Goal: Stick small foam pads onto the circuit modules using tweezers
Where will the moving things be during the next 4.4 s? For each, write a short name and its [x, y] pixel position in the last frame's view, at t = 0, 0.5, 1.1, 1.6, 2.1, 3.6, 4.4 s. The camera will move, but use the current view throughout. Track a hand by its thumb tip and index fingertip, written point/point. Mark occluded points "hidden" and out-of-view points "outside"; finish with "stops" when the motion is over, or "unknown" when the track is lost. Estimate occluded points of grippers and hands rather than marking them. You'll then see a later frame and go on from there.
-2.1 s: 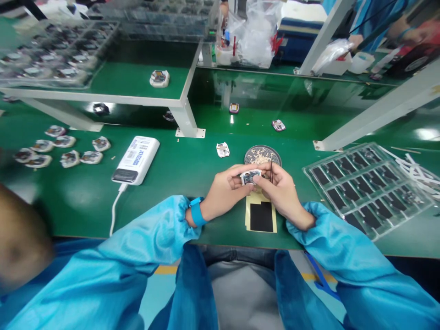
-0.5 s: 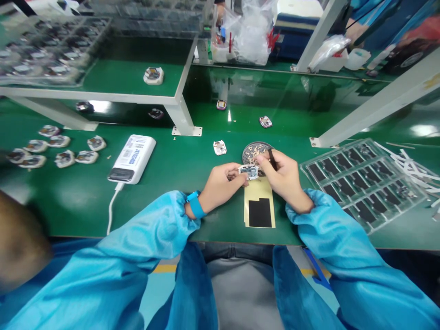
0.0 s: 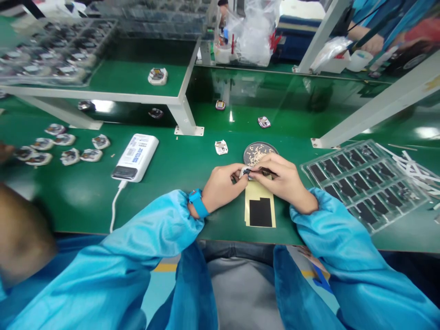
black tweezers: [264, 171] [276, 157] [296, 160] [279, 173] [276, 175] [288, 175] [289, 175]
white circuit module: [245, 173] [248, 135] [229, 117] stops
purple and white circuit module: [263, 122] [263, 122] [262, 122] [255, 184] [253, 192] [247, 180] [248, 179]
left hand: [246, 175]/[250, 174] [245, 139]/[247, 132] [265, 127]/[257, 120] [262, 190]/[255, 180] [253, 192]/[256, 189] [254, 179]/[252, 174] [253, 179]/[252, 172]
right hand: [253, 175]/[252, 171] [267, 161]/[266, 159] [291, 152]/[280, 164] [268, 182]/[271, 178] [266, 188]/[268, 181] [268, 181]/[272, 178] [267, 182]/[271, 177]

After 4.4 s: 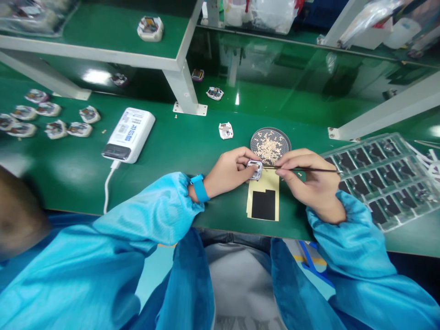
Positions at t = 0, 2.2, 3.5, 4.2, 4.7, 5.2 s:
black tweezers: [304, 169] hidden [274, 156] [280, 155] stops
purple and white circuit module: [255, 170] [254, 170] [255, 160] [257, 158] stops
left hand: [259, 169]/[259, 161] [268, 176]/[262, 160] [255, 148]/[260, 149] [255, 151]/[260, 147] [260, 166]/[265, 147] [264, 170]/[264, 149]
right hand: [277, 174]/[282, 169] [428, 195]/outside [257, 168]/[259, 171] [265, 159]/[265, 168] [265, 159]/[266, 168] [262, 161]/[265, 153]

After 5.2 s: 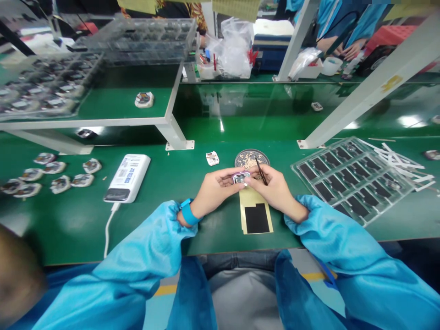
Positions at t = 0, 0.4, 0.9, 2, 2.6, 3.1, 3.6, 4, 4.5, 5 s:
black tweezers: [261, 172] [257, 172] [260, 167] [260, 164] [279, 156] [285, 153] [263, 171] [266, 185] [265, 189] [285, 185]
purple and white circuit module: [241, 178] [244, 178] [242, 174] [238, 162] [206, 129] stops
white circuit module: [212, 158] [212, 158] [212, 158] [212, 158] [212, 155] [214, 159] [216, 165] [230, 182] [241, 196] [237, 190]
left hand: [247, 187]/[246, 169] [246, 184]/[248, 171] [244, 179]/[246, 172] [236, 163]/[239, 154] [222, 159]/[217, 143] [217, 165]/[213, 153] [225, 175]/[217, 159] [236, 195]/[232, 176] [243, 204]/[247, 191] [246, 193]/[242, 187]
right hand: [245, 180]/[247, 172] [241, 182]/[244, 175] [240, 177]/[245, 176] [254, 169]/[253, 165] [273, 160]/[265, 169] [270, 158]/[267, 166] [250, 180]/[253, 178] [254, 196]/[257, 192] [251, 202]/[253, 198] [265, 190]/[269, 186]

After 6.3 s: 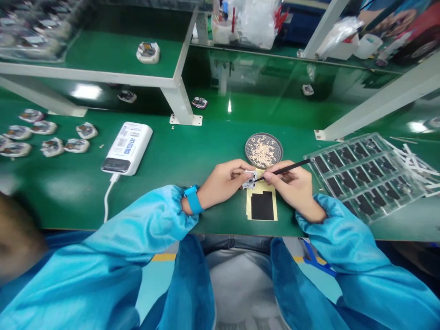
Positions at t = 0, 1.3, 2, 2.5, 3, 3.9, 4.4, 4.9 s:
black tweezers: [285, 169] [419, 177] [320, 151] [264, 160] [267, 157] [269, 159] stops
white circuit module: [250, 179] [242, 176] [240, 168] [242, 163] [244, 163] [246, 163] stops
small dark circuit board: hidden hidden [286, 157] [243, 166] [243, 165] [245, 165] stops
left hand: [255, 175]/[256, 172] [256, 179]/[248, 171] [241, 156]/[246, 157] [241, 166]/[246, 152] [246, 172]/[249, 153] [252, 174]/[250, 155] stops
right hand: [265, 176]/[269, 172] [401, 187]/[428, 190] [294, 159]/[294, 156] [247, 169]/[247, 169] [249, 166]/[251, 170] [248, 170]/[252, 158] [251, 165]/[253, 160] [251, 166]/[252, 162]

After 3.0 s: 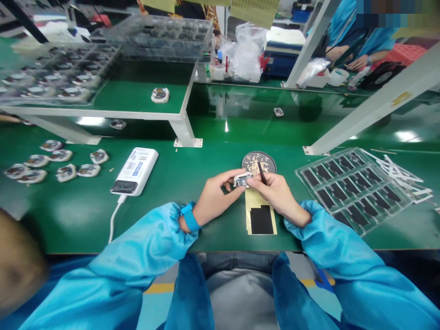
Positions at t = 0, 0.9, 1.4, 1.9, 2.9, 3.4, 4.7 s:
black tweezers: [262, 173] [264, 175] [264, 175] [264, 175] [269, 181] [261, 176] [249, 180]
white circuit module: [242, 180] [247, 180] [246, 181] [249, 179] [252, 183] [248, 183] [243, 183]
left hand: [244, 188]/[245, 171] [249, 189]/[246, 172] [247, 191]/[246, 172] [248, 190]/[246, 172] [248, 196]/[247, 176] [246, 188]/[248, 177] [243, 186]/[247, 181]
right hand: [247, 182]/[248, 185] [245, 186]/[249, 175] [248, 181]/[249, 177] [248, 182]/[249, 178] [248, 189]/[250, 174] [242, 186]/[245, 182] [249, 186]/[246, 180]

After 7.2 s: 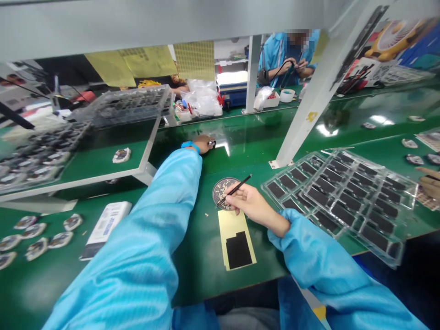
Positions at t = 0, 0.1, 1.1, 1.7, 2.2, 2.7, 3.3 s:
black tweezers: [234, 190] [234, 191] [252, 214] [255, 223] [256, 225] [255, 224] [251, 222]
white circuit module: [211, 144] [209, 144] [165, 182] stops
left hand: [214, 146]/[214, 139] [213, 148]/[210, 144] [228, 231]/[232, 216] [232, 226]/[230, 219] [231, 229]/[231, 219] [229, 232]/[230, 220] [232, 233]/[234, 221]
right hand: [224, 196]/[226, 193] [224, 200]/[225, 195] [243, 226]/[244, 222] [245, 227]/[243, 223] [244, 229]/[238, 228] stops

